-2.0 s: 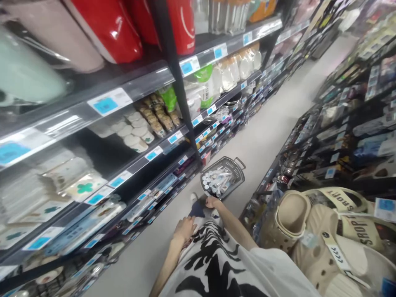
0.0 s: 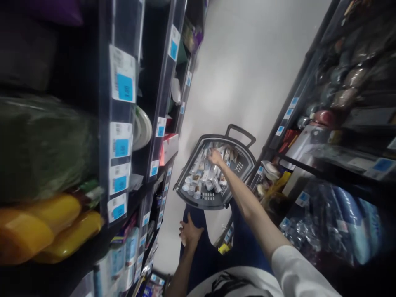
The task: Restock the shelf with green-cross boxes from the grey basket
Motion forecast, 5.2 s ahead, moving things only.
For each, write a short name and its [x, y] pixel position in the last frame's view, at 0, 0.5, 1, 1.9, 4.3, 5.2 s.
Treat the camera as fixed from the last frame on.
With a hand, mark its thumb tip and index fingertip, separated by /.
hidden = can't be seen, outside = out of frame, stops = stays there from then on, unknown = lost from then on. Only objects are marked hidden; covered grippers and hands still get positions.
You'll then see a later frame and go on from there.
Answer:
small white box with a green cross: hidden hidden hidden [218, 194] outside outside
left hand: [200, 227]/[187, 214] [198, 221]/[186, 213] [197, 218]/[185, 211] [205, 224]/[194, 216] outside outside
right hand: [208, 156]/[209, 150] [203, 146]/[204, 146] [206, 145]/[206, 144] [222, 200]/[223, 200] unknown

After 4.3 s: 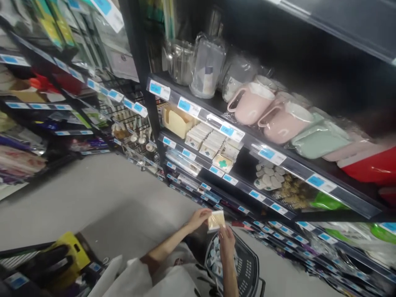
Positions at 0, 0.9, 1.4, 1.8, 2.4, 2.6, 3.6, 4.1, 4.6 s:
small white box with a green cross: [216, 220] [195, 213] [191, 195] [187, 183] [193, 147] [193, 147] [193, 150] [193, 150] [190, 149]
left hand: [212, 213]/[213, 212] [180, 218]/[187, 217] [181, 189]/[183, 183] [176, 174]/[178, 171] [179, 141]/[182, 135] [180, 143]/[184, 137] stops

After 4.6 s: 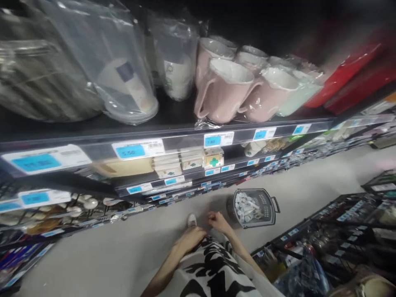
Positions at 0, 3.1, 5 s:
white and tan box with a green cross: hidden [267, 209] [297, 196]
right hand: [204, 218]/[205, 218] [266, 210]/[265, 209] [300, 197]/[296, 199]

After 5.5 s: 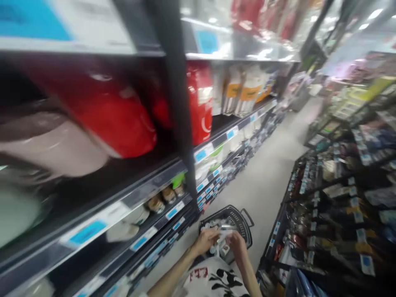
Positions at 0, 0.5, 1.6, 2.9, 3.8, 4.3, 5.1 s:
white and tan box with a green cross: [225, 234] [196, 253] outside outside outside outside outside
right hand: [233, 231]/[230, 233] [201, 248]/[200, 245] outside/[83, 289] outside/[56, 284] outside/[32, 275] [19, 296]/[38, 272] outside/[25, 283]

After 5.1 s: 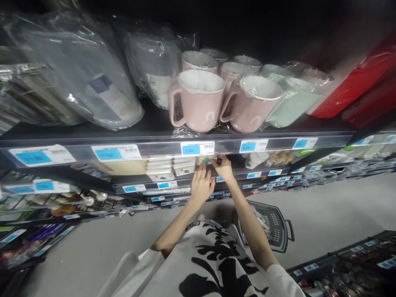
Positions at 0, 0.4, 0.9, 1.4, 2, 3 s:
right hand: [211, 159]/[214, 156] [215, 151]/[215, 152] stops

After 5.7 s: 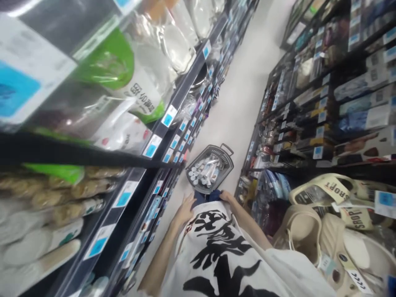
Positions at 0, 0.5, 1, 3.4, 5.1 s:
small white box with a green cross: hidden hidden hidden [191, 218] outside
left hand: [190, 210]/[196, 200] [192, 184]/[194, 185] [207, 175]/[206, 173] [193, 224]/[188, 215] outside

